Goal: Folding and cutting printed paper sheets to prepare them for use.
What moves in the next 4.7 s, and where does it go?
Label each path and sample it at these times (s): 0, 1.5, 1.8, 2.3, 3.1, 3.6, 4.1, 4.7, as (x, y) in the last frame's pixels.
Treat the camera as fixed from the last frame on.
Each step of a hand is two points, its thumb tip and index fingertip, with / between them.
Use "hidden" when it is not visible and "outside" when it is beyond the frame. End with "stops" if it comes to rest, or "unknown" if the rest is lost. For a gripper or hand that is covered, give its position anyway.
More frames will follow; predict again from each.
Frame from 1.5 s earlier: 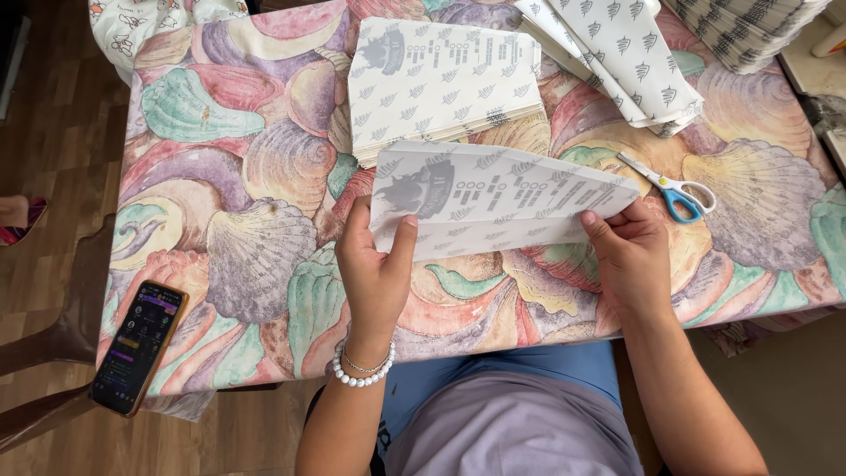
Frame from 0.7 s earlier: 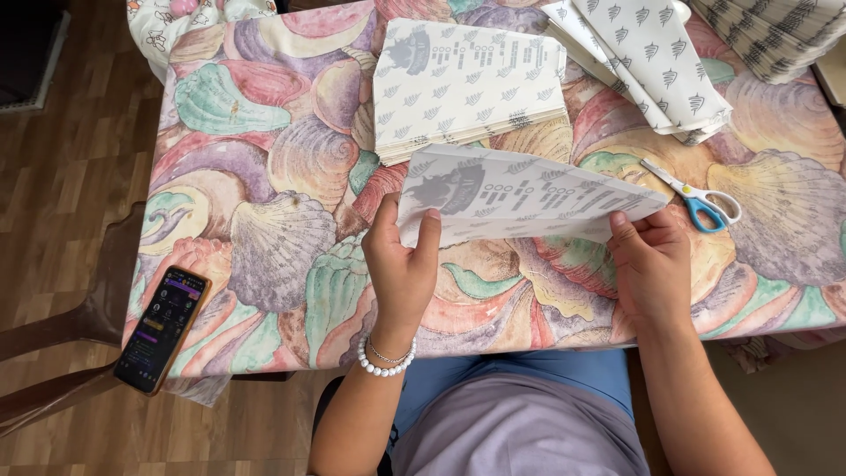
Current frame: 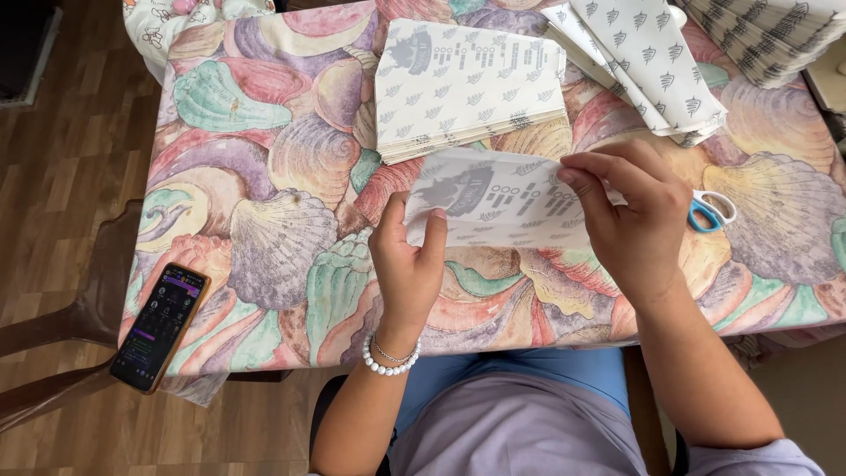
white printed tapered paper sheets: (516, 201) (503, 251) (506, 220) (516, 195) (492, 279) (500, 282) (495, 284) (498, 294)
left hand: (437, 209)/(428, 204) (446, 185)/(432, 143) (451, 181)/(454, 170) (447, 181)/(422, 202) (483, 209)/(487, 197) (479, 202)/(484, 195) (483, 208)/(480, 205) (484, 216)/(478, 219)
right hand: (569, 163)/(569, 164) (508, 184)/(508, 180) (534, 162)/(532, 161) (569, 156)/(571, 163) (574, 207)/(574, 205) (575, 220)/(572, 179) (661, 180)/(661, 159) (718, 214)/(691, 189)

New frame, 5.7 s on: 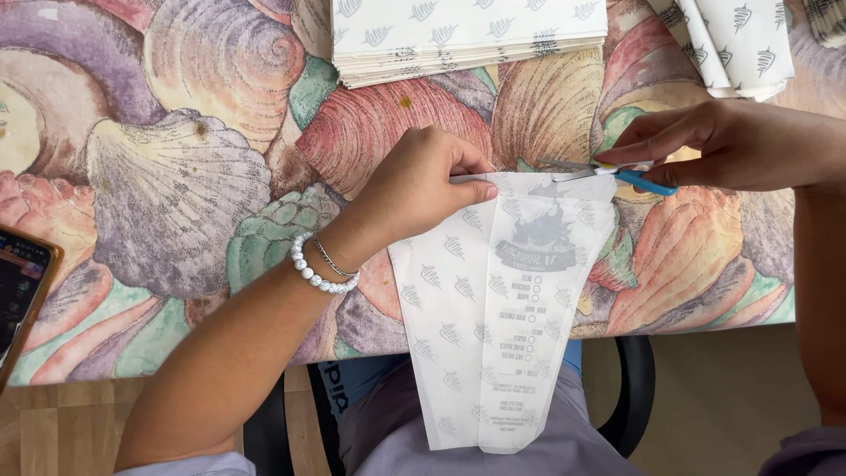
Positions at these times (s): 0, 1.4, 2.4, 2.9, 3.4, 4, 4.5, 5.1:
blue and white scissors: (619, 175) (574, 175) (589, 177) (590, 179) (590, 179) (591, 176) (587, 174) (581, 176)
right hand: (648, 182)/(594, 167) (610, 177)/(549, 169) (622, 180)/(565, 170) (624, 181)/(566, 175) (622, 181)/(568, 176) (624, 181)/(572, 174) (623, 175)/(566, 169) (616, 173)/(559, 171)

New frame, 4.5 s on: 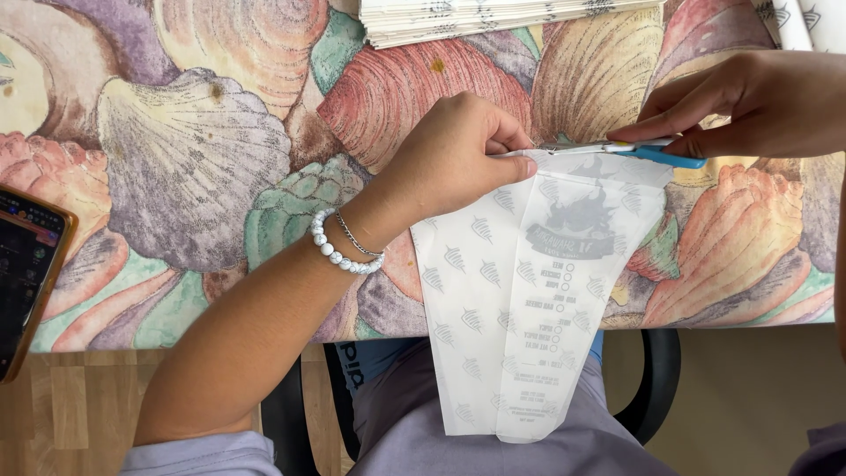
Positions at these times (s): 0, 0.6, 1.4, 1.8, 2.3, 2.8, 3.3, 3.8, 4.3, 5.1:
blue and white scissors: (631, 149) (623, 151) (622, 152) (620, 153) stops
left hand: (536, 168)/(528, 169) (534, 167)/(530, 169) (536, 169)/(530, 168) (537, 168)/(530, 169) (517, 155)/(486, 179) (510, 162)/(538, 167) (517, 149)/(469, 152) (518, 164)/(517, 176) (522, 164)/(520, 178) (523, 165)/(526, 174)
right hand: (672, 151)/(608, 143) (664, 149)/(599, 145) (660, 149)/(598, 146) (658, 153)/(592, 146) (651, 154)/(589, 148) (648, 155)/(589, 148) (663, 155)/(595, 148) (652, 153)/(592, 149) stops

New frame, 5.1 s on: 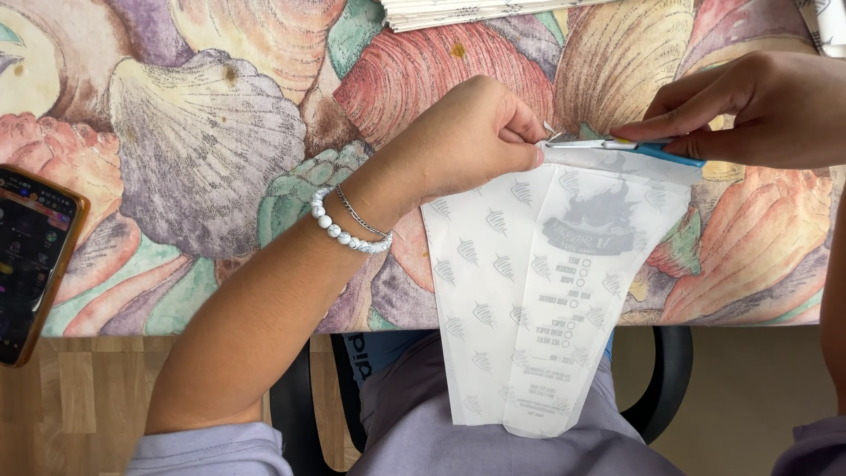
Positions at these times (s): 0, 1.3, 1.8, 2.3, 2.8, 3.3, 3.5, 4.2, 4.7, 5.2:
white printed tapered paper sheets: (538, 278) (535, 280) (536, 282) (535, 281) (535, 281) (534, 281) (535, 281) (537, 281) (538, 282) (737, 121)
blue and white scissors: (632, 147) (624, 140) (626, 140) (630, 137) (640, 127) (628, 132) (628, 133) (629, 136) (713, 102) hidden
left hand: (539, 158)/(542, 167) (539, 170)/(542, 92) (539, 171)/(534, 149) (540, 170)/(543, 123) (541, 173)/(543, 99) (542, 173)/(544, 101) (541, 172)/(545, 98) (540, 172)/(545, 103) (527, 197)/(563, 107) (627, 91)/outside
right hand: (668, 146)/(608, 139) (668, 129)/(600, 132) (658, 128)/(595, 131) (658, 128)/(603, 127) (678, 109)/(616, 110) (660, 122)/(603, 119) (657, 123)/(602, 121) (661, 118)/(607, 120) (732, 112)/(733, 94) (778, 273)/(791, 131)

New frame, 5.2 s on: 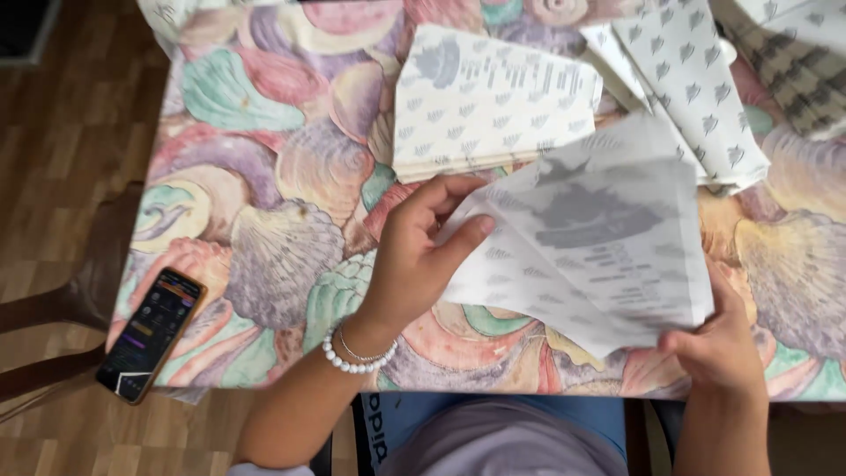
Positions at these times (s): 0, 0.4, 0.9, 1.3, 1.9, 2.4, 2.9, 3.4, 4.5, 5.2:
white printed tapered paper sheets: (588, 238) (548, 268) (527, 262) (521, 250) (510, 263) (500, 273) (494, 263) (497, 255) (495, 265) (492, 278)
left hand: (490, 222)/(487, 184) (463, 256)/(464, 235) (421, 252)/(425, 228) (409, 245)/(413, 214) (423, 264)/(407, 232) (413, 284)/(405, 260) (416, 280)/(402, 261) (407, 268)/(405, 257) (398, 270)/(403, 253) (399, 279)/(401, 259)
right hand: (666, 344)/(667, 247) (656, 299)/(697, 216) (592, 288)/(671, 222) (588, 273)/(638, 213) (579, 299)/(650, 215) (571, 294)/(632, 232) (571, 288)/(612, 236) (575, 281)/(622, 232) (642, 260)/(704, 229) (553, 240)/(551, 244)

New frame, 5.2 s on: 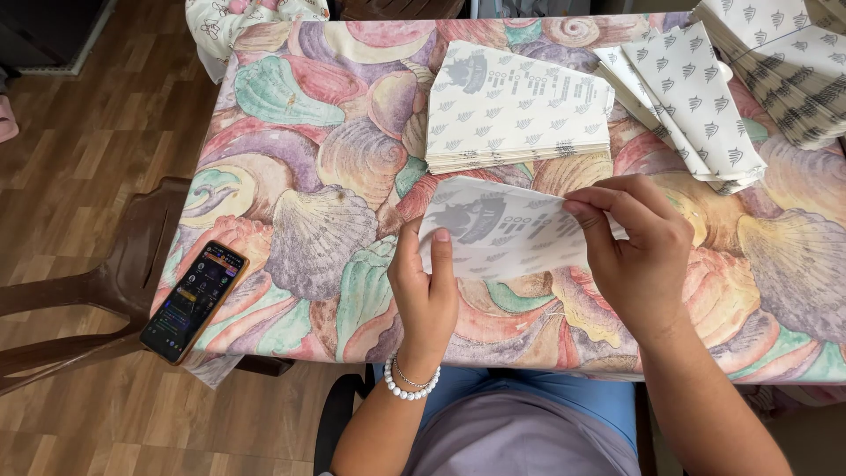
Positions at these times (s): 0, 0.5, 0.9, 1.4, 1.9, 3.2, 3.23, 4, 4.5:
white printed tapered paper sheets: (522, 231) (547, 297) (533, 299) (533, 300) (534, 279) (542, 273) (543, 271) (569, 255) (560, 234)
left hand: (439, 233)/(439, 220) (457, 263)/(439, 231) (466, 226)/(470, 225) (459, 233)/(460, 233) (477, 249)/(464, 218) (495, 202)/(481, 160) (494, 209)/(480, 164) (502, 261)/(498, 239) (483, 242)/(484, 244)
right hand: (576, 195)/(574, 199) (557, 225)/(553, 229) (530, 227)/(526, 220) (537, 227)/(532, 226) (555, 218)/(554, 219) (554, 212)/(552, 211) (558, 211)/(556, 211) (614, 277)/(684, 220) (618, 268)/(723, 214)

